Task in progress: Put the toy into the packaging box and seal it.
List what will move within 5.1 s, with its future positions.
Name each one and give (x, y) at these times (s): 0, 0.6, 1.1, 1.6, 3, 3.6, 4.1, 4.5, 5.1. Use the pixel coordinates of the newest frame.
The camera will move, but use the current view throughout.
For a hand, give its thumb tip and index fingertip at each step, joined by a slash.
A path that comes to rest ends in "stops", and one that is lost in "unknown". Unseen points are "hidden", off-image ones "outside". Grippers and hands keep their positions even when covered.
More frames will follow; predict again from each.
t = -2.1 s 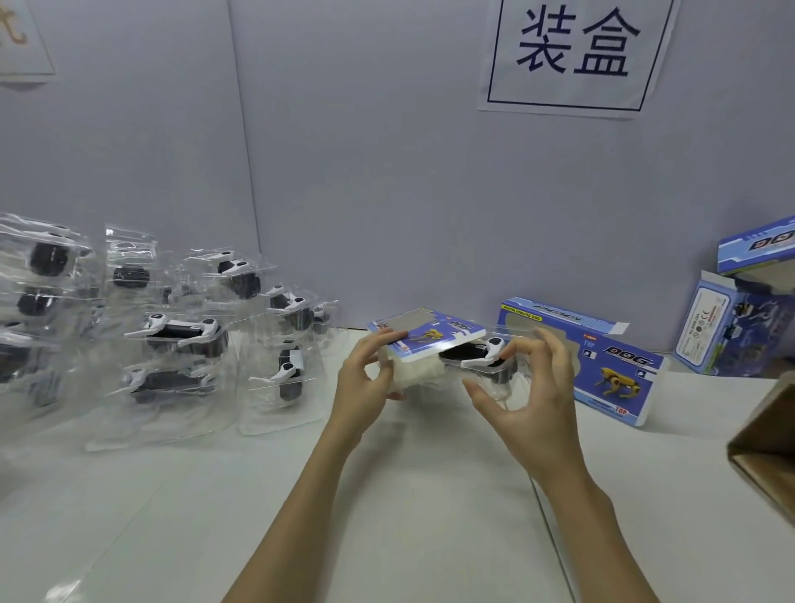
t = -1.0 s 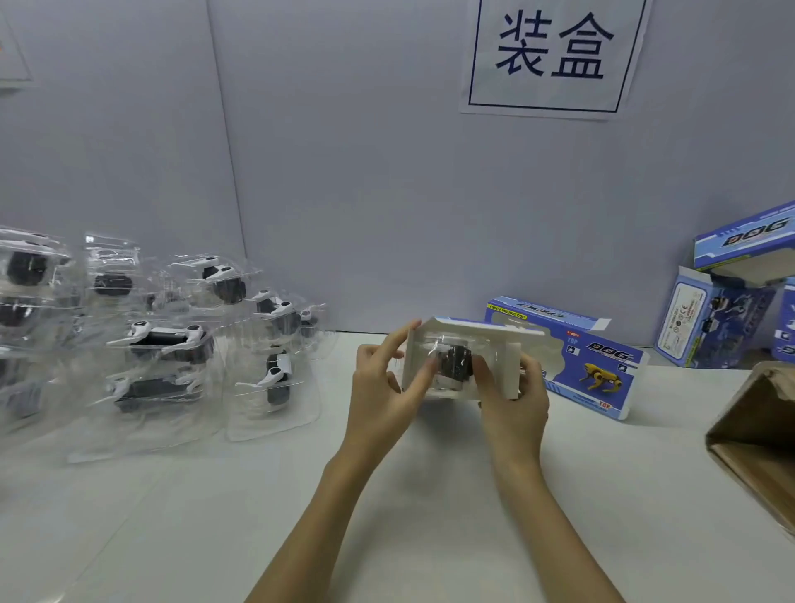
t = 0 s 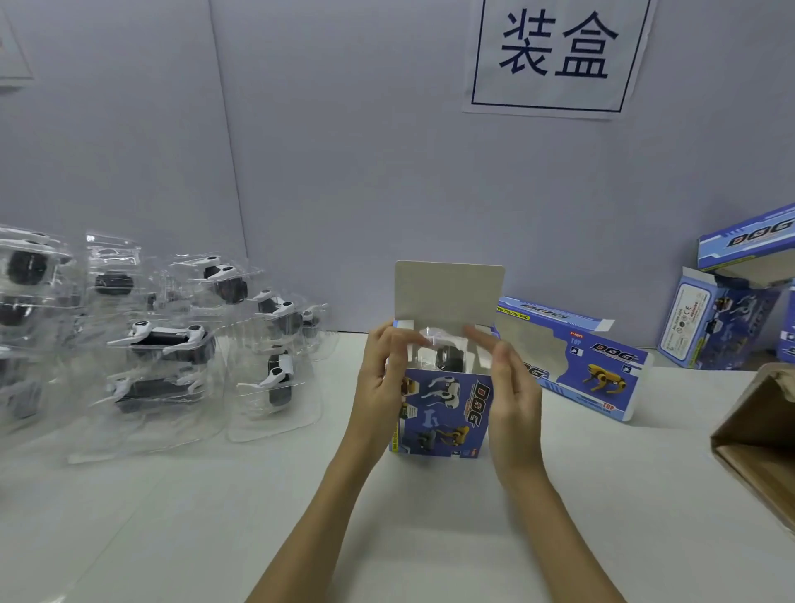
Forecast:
blue DOG packaging box: (442, 392) (441, 390) (439, 390) (421, 363) (415, 377) (415, 366) (415, 366) (411, 368) (375, 384)
left hand: (403, 334)/(429, 339) (385, 322)/(405, 330) (398, 338)/(399, 317) (462, 405)/(415, 316) (461, 417)/(426, 326) (466, 405)/(420, 321) (467, 402)/(419, 320) (466, 398)/(430, 324) (469, 396)/(450, 356)
right hand: (499, 344)/(470, 326) (508, 338)/(485, 333) (470, 346)/(473, 326) (459, 357)/(480, 351) (470, 361)/(473, 318) (484, 363)/(480, 326) (482, 364)/(478, 326) (484, 366)/(482, 333) (460, 378)/(444, 337)

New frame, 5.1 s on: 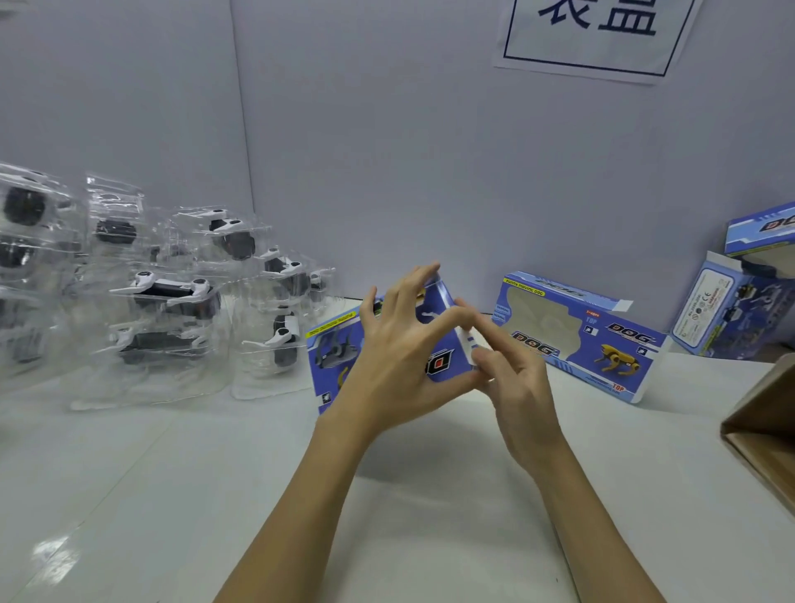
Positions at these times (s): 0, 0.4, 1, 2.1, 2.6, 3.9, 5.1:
blue DOG packaging box: (388, 348) (373, 353) (374, 353) (366, 354) (379, 365) (441, 330) (456, 357)
left hand: (485, 366)/(468, 324) (472, 379)/(458, 347) (481, 386)/(462, 336) (458, 353)/(446, 314) (467, 377)/(476, 316) (354, 296)/(407, 305) (407, 318)/(425, 325)
right hand: (476, 347)/(462, 305) (466, 358)/(456, 308) (458, 350)/(453, 306) (441, 354)/(443, 313) (447, 347)/(450, 310) (531, 335)/(517, 308) (524, 326)/(509, 311)

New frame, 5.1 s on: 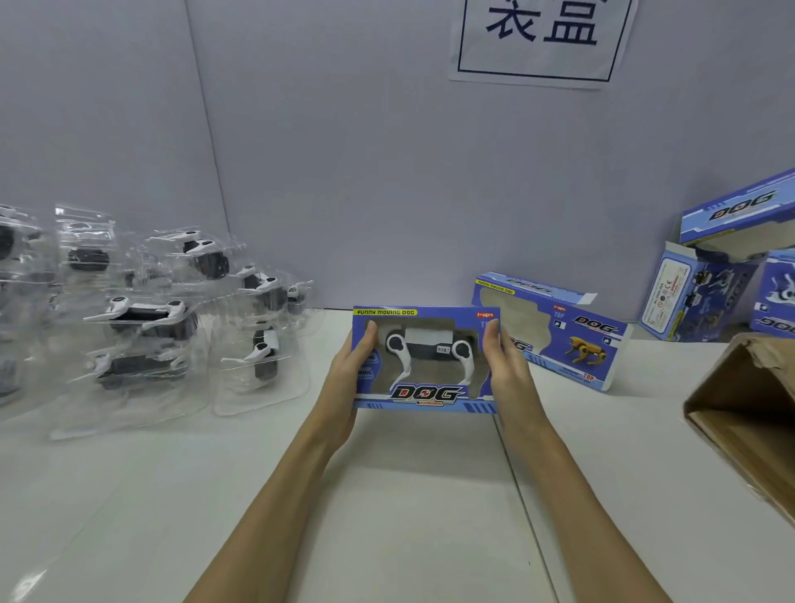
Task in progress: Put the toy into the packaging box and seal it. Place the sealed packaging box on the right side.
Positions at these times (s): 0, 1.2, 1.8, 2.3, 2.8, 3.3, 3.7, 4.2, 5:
blue DOG packaging box: (426, 359) outside hidden hidden hidden hidden hidden hidden hidden
blue DOG packaging box: (551, 331) (551, 331) (551, 331) (466, 298) (371, 314) (408, 343) (408, 350) (404, 366) (408, 358)
left hand: (377, 325)/(395, 330) (328, 331)/(364, 350) (342, 336)/(375, 357) (431, 396)/(387, 311) (411, 324)/(309, 274) (397, 315)/(383, 295) (379, 304)/(380, 306) (375, 302)/(373, 314) (388, 308)/(366, 282)
right hand: (486, 325)/(475, 312) (629, 281)/(661, 304) (575, 348)/(639, 348) (475, 320)/(480, 340) (415, 324)/(448, 273) (435, 313)/(433, 293) (438, 310)/(439, 300) (436, 318)/(435, 305) (443, 310)/(453, 295)

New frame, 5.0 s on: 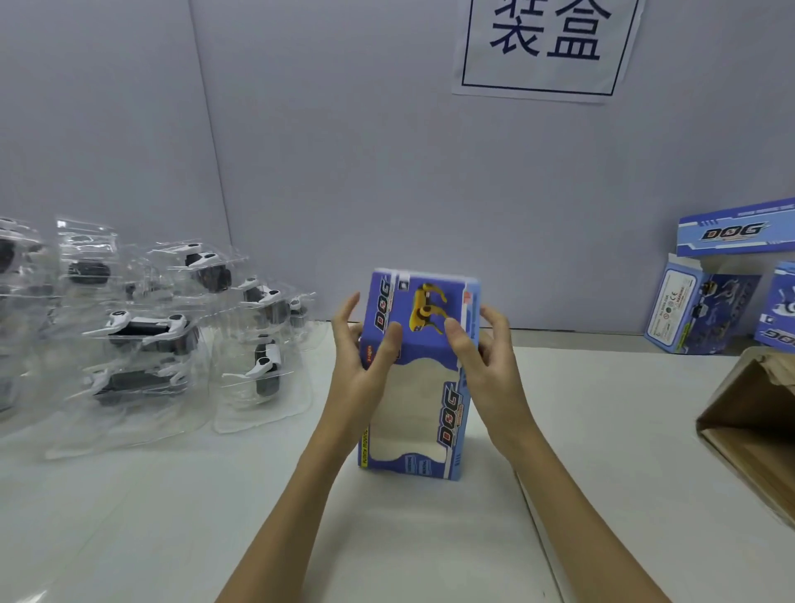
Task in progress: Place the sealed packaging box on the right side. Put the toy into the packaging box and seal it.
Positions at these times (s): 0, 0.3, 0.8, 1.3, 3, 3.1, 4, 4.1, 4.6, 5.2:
blue DOG packaging box: (416, 375) (414, 351) (413, 351) (414, 351) hidden (398, 342) (389, 314) (392, 319) (380, 320) (380, 327)
robot dog toy in clear tray: (209, 274) (209, 274) (209, 274) (209, 274) (373, 280) (433, 299) (421, 370) (417, 366) (439, 363) (437, 376)
left hand: (395, 324)/(372, 296) (421, 341)/(381, 295) (419, 372)/(374, 305) (435, 366)/(398, 316) unknown
right hand: (452, 326)/(460, 310) (476, 314)/(473, 295) (476, 353)/(458, 336) (453, 359)/(460, 366) (369, 328)/(398, 296) (417, 342)/(448, 315) (430, 414)/(437, 374) (423, 412)/(432, 372) (433, 405)/(447, 369) (429, 410)/(448, 377)

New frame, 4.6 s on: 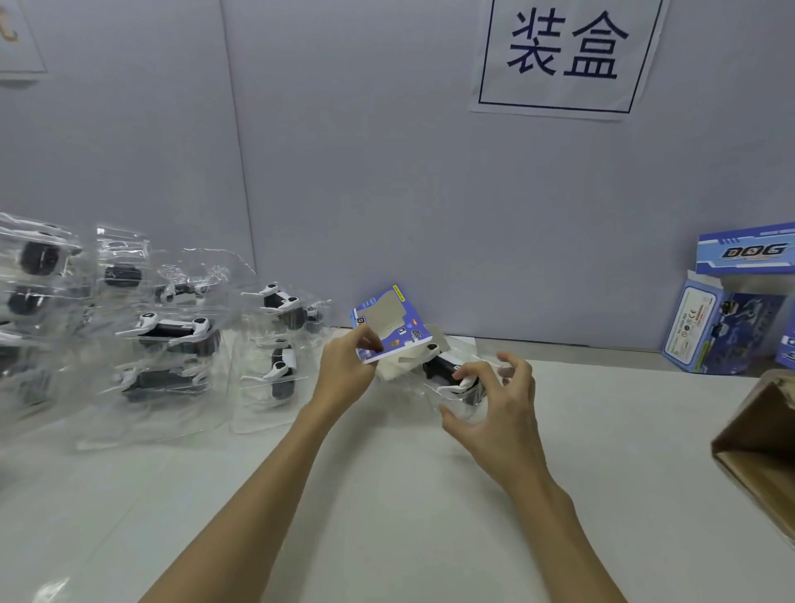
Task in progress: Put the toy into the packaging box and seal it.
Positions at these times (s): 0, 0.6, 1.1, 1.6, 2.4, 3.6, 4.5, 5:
blue DOG packaging box: (393, 329) (392, 336) (406, 343) (393, 347) (392, 348) (418, 362) (445, 376) (437, 375)
robot dog toy in clear tray: (448, 374) (447, 386) (449, 389) (446, 391) (451, 393) (433, 430) (447, 435) (439, 361)
left hand: (368, 360)/(381, 351) (382, 375)/(381, 356) (373, 372)/(384, 346) (379, 380)/(385, 354) (376, 388)/(384, 356) (381, 384)/(395, 354) (405, 392)/(426, 364) (422, 408)/(422, 370)
right hand: (441, 415)/(457, 380) (438, 420)/(457, 388) (438, 415)/(456, 384) (425, 413)/(456, 390) (476, 373)/(477, 368) (452, 402)/(433, 385) (513, 377)/(493, 391) (515, 379)/(478, 385)

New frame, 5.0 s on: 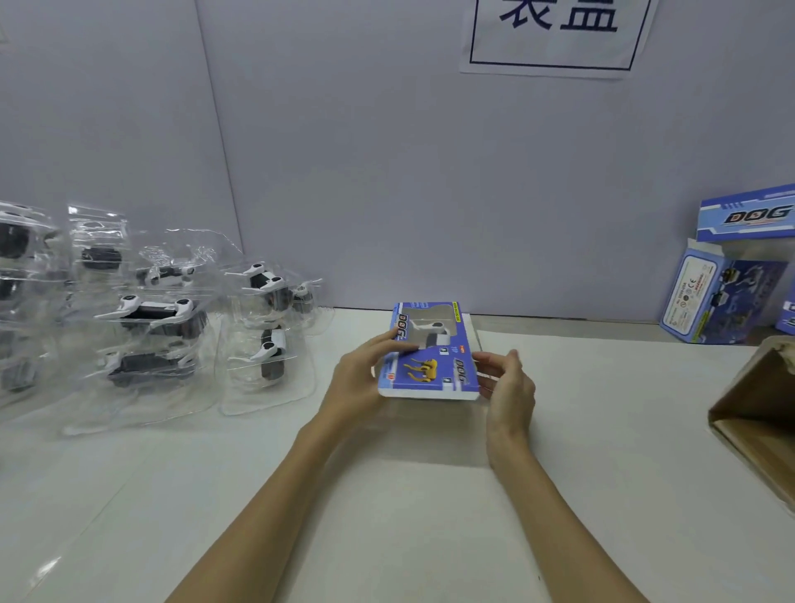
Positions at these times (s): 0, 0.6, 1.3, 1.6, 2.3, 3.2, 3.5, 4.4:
blue DOG packaging box: (430, 351) (429, 343) (426, 371) (426, 372) (430, 377) (425, 377) (424, 376) (440, 337)
robot dog toy in clear tray: (431, 336) (428, 318) (426, 322) (430, 324) (430, 332) hidden hidden hidden
left hand: (414, 385)/(414, 345) (401, 308)/(381, 280) (371, 294)/(403, 278) (389, 297)/(411, 316) (404, 313)/(397, 282) (391, 317)/(392, 307) (392, 305)/(396, 305) (458, 362)/(400, 286)
right hand: (509, 352)/(472, 359) (470, 323)/(489, 295) (490, 314)/(464, 290) (492, 312)/(458, 292) (477, 322)/(468, 282) (471, 312)/(452, 310) (471, 315)/(449, 303) (482, 319)/(495, 312)

